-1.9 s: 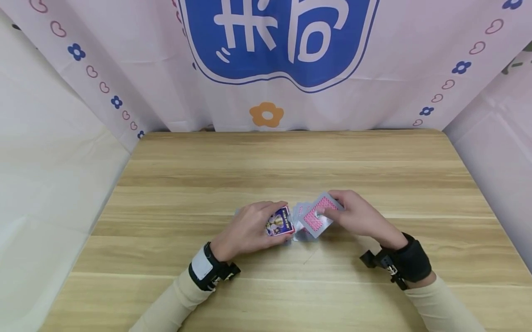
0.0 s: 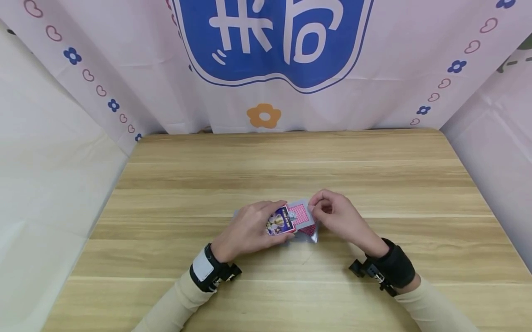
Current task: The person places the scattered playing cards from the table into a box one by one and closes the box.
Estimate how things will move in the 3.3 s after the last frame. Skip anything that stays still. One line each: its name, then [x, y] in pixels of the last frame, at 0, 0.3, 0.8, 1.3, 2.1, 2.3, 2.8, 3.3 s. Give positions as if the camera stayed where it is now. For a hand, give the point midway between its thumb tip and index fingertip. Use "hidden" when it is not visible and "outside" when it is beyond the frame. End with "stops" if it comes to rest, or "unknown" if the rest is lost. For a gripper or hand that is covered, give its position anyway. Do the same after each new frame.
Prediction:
right hand: [302, 208] [300, 211] [294, 216] [291, 218] [298, 218] [302, 219] [307, 218] [304, 212]

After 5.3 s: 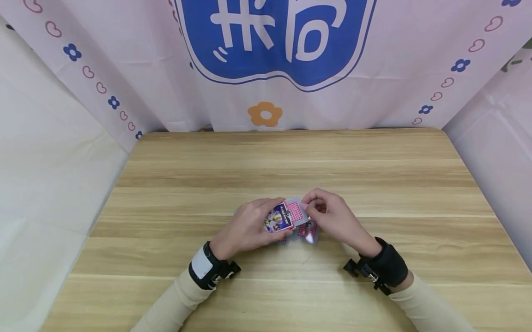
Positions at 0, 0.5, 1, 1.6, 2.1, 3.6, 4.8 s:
pink-backed playing card: hidden hidden hidden hidden [308, 223] [305, 208] [289, 210]
right hand: [296, 206] [290, 213] [286, 216] [284, 212] [301, 220] [298, 203] [295, 200]

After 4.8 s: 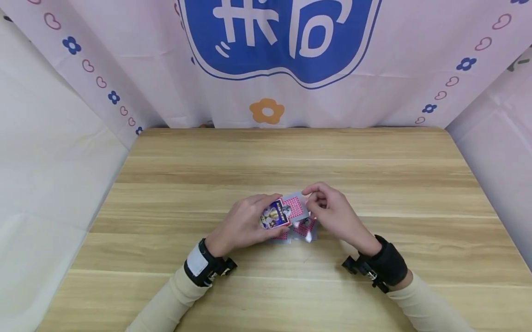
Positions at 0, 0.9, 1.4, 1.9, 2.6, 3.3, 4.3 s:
purple playing card box: [274, 216] [278, 220] [279, 221] [272, 219] [254, 219] [247, 216] [253, 218]
pink-backed playing card: hidden hidden hidden [304, 223] [308, 222] [315, 213] [293, 204]
left hand: [277, 213] [281, 218] [283, 219] [276, 216] [257, 217] [250, 212] [257, 214]
right hand: [297, 199] [288, 212] [285, 215] unknown

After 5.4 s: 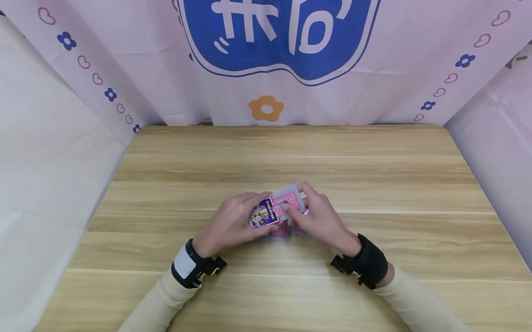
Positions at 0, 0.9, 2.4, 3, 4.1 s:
pink-backed playing card: [305, 226] [305, 226] hidden [306, 218] [304, 205]
right hand: [278, 202] [282, 208] [276, 211] [295, 215] [297, 202]

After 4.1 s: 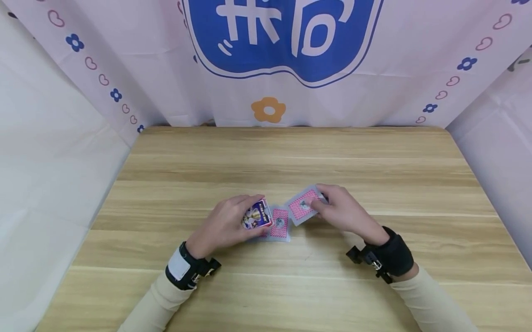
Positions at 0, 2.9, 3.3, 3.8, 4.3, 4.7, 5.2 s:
purple playing card box: [256, 216] [260, 218] [249, 218] [243, 217] stops
pink-backed playing card: [280, 224] [280, 224] [280, 224] [289, 220] [279, 204] [271, 206] [261, 212]
left hand: [260, 214] [263, 216] [253, 215] [248, 214] stops
right hand: [299, 202] [272, 214] [276, 219] [286, 216] [272, 203] [264, 202] [263, 203]

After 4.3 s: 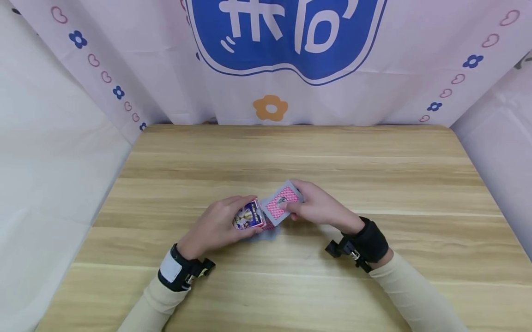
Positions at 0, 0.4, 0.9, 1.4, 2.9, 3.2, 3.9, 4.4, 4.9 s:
purple playing card box: [247, 217] [246, 217] [245, 217] [249, 220] [237, 212] [237, 212] [240, 216] [243, 217] [244, 218]
pink-backed playing card: [282, 202] [273, 202] [263, 208] [265, 215] hidden hidden hidden hidden hidden
pink-backed playing card: [268, 225] [268, 225] [268, 225] hidden [267, 220] [271, 222] [277, 215] [279, 213] [280, 209]
left hand: [252, 214] [253, 213] [251, 212] [254, 217] [239, 208] [241, 208] [245, 212] [247, 214] [248, 215]
right hand: [274, 202] [266, 201] [265, 201] [260, 213] [256, 220] [263, 223] [268, 217] [268, 207] [271, 205]

